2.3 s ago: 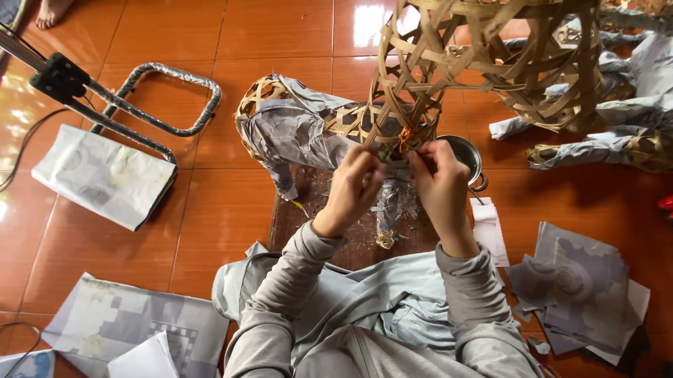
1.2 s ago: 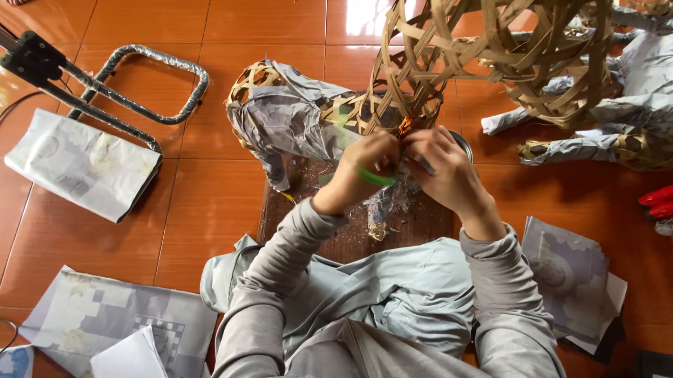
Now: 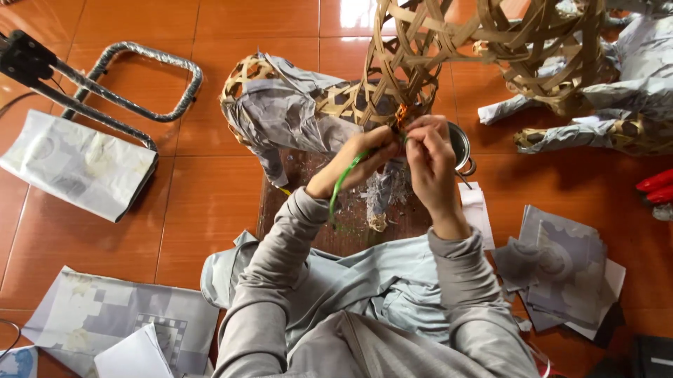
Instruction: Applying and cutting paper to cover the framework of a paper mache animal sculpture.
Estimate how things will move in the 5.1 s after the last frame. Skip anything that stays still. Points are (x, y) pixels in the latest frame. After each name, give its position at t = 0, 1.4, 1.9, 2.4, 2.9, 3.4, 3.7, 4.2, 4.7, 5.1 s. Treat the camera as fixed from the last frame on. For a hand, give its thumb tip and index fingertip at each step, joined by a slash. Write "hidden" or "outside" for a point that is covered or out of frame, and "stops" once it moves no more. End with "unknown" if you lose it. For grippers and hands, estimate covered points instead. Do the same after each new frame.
green plastic ribbon: (342, 181) (368, 183) (348, 172) (410, 193) (467, 96) (465, 100) (448, 109) (443, 128) (445, 121) (446, 108)
left hand: (394, 150)/(388, 155) (393, 142)/(388, 142) (388, 138)/(394, 141) (399, 139)/(391, 136) (404, 151)/(403, 139) (401, 152)/(408, 139) (394, 143)/(389, 121) (388, 146)/(381, 135) (398, 157)/(392, 135) (394, 153)/(392, 148)
right hand: (416, 134)/(413, 139) (417, 141)/(419, 136) (421, 137)/(413, 141) (410, 145)/(403, 129) (414, 156)/(414, 150) (420, 147)/(420, 143) (409, 153)/(405, 144) (405, 148)/(402, 138) (403, 137)/(401, 135) (417, 127)/(423, 119)

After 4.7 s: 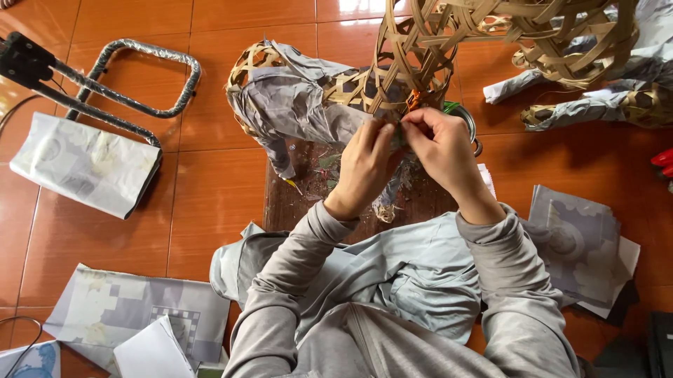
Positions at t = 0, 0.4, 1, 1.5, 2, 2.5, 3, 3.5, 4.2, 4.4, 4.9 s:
green plastic ribbon: (447, 107) (448, 93) (373, 117) (352, 146) (383, 122) (379, 143) (376, 149) (378, 155) stops
black-handled scissors: (480, 297) (480, 297) (480, 297) (503, 253) (478, 213) (400, 159) (388, 168) (395, 174) (397, 172) (394, 178) (398, 179)
left hand: (399, 145)/(392, 123) (395, 141)/(393, 136) (385, 142)/(366, 139) (355, 150)/(353, 153) (368, 140)/(367, 135) (371, 160)/(368, 158) (373, 167)/(372, 163) (369, 172)/(370, 172) (369, 168)/(368, 169) (363, 169)/(363, 174) (360, 167)/(358, 175)
right hand: (404, 124)/(402, 123) (418, 114)/(424, 105) (367, 211)/(367, 195) (502, 270)/(519, 252) (475, 246)/(465, 207) (436, 200)/(385, 162) (426, 202)/(381, 174) (423, 215)/(388, 167) (406, 209)/(394, 174) (412, 220)/(391, 170) (411, 226)/(398, 179)

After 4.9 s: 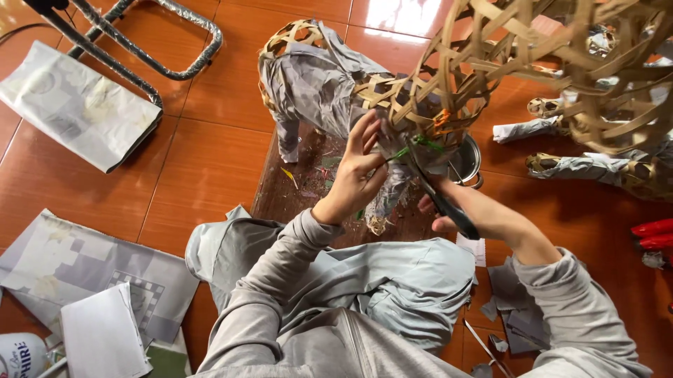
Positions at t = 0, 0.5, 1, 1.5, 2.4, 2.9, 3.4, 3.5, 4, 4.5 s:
woven bamboo animal sculpture: (384, 97) (384, 97) (384, 97) (384, 97) (470, 119) (414, 114) (398, 110) (396, 108) (373, 108) (339, 140)
green plastic ribbon: (400, 154) (394, 158) (384, 165) (370, 209) hidden hidden hidden hidden hidden hidden
black-handled scissors: (426, 181) (424, 185) (433, 197) (499, 364) hidden hidden (536, 346) stops
left hand: (385, 165)/(381, 173) (385, 168)/(385, 174) (379, 176)/(377, 175) (369, 214)/(368, 209) (231, 343)/(227, 335) (396, 233)/(378, 198) (352, 197)/(344, 174) (353, 199)/(345, 175) (348, 192)/(344, 175) (308, 221)/(316, 208)
right hand: (428, 228)/(418, 180) (421, 225)/(415, 170) (424, 228)/(436, 186) (475, 368)/(507, 360) (478, 164)/(483, 152) (440, 185)/(449, 169) (412, 194)/(425, 183) (411, 193)/(424, 179) (411, 204)/(419, 188) (424, 137)/(427, 118)

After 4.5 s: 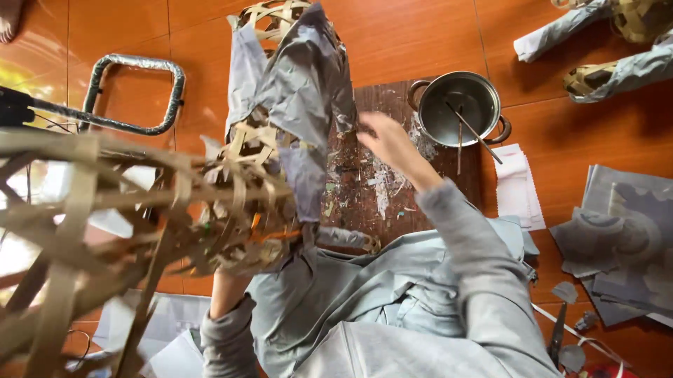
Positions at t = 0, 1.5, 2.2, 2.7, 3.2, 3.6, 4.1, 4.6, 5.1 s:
woven bamboo animal sculpture: (273, 152) (255, 183) (188, 168) (228, 119) (226, 162) (274, 192) (274, 192) (274, 192) (272, 122)
left hand: (250, 248)/(256, 233) (261, 279)/(252, 263) (268, 188)/(249, 166) (282, 174)/(269, 153) (276, 191)/(250, 156) (287, 236)/(272, 216) (288, 237)/(286, 229) (290, 218)/(285, 210) (284, 192)/(275, 183)
right hand: (360, 139)/(361, 115) (329, 148)/(360, 94) (335, 189)/(338, 173) (344, 167)/(352, 146) (347, 191)/(361, 155) (374, 227)/(386, 210) (372, 239)/(377, 238) (376, 239)/(380, 238) (361, 208)/(376, 182)

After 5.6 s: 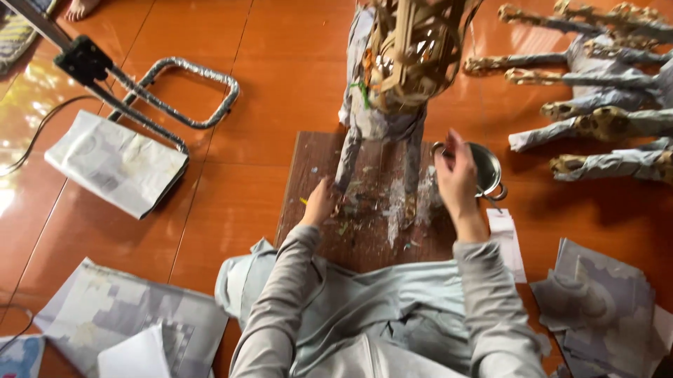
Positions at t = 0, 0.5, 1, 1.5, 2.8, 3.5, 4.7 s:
woven bamboo animal sculpture: (387, 89) (399, 88) (419, 74) (386, 159) stops
left hand: (335, 193)/(330, 177) (359, 171)/(352, 160) (345, 158)/(340, 137) (370, 341)/(372, 331) outside outside outside
right hand: (438, 154)/(453, 130) (411, 156)/(418, 145) (401, 155)/(414, 142) (374, 162)/(385, 147) (387, 265)/(385, 261) (386, 264)/(385, 261) (379, 268)/(379, 264)

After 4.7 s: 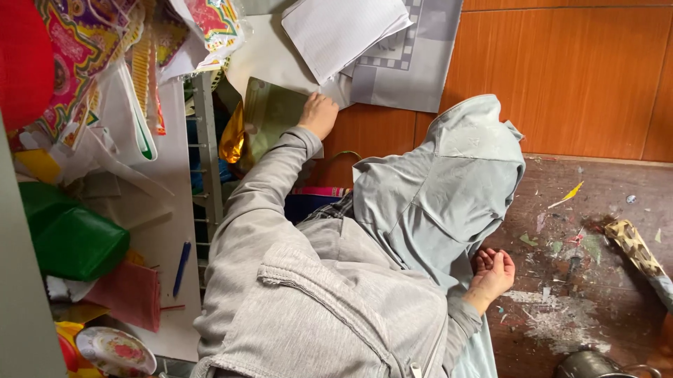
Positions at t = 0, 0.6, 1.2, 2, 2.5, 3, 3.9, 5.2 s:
stack of white paper: (345, 29) (340, 16) outside (406, 3) (413, 0) outside outside (496, 62)
large grey patterned paper sheet: (410, 55) (411, 15) (408, 7) (381, 10) outside outside (454, 17) (653, 24)
left hand: (333, 110)/(333, 110) (376, 62)/(359, 49) (343, 32)/(338, 27) (408, 23)/outside (378, 23)/(360, 7) (333, 1)/outside outside outside
right hand: (502, 252)/(504, 250) (498, 248)/(499, 245) (498, 251)/(499, 249) (500, 244)/(501, 241) (501, 242)/(502, 241) (500, 240)/(501, 239) (507, 245)/(508, 244) (490, 258)/(501, 249)

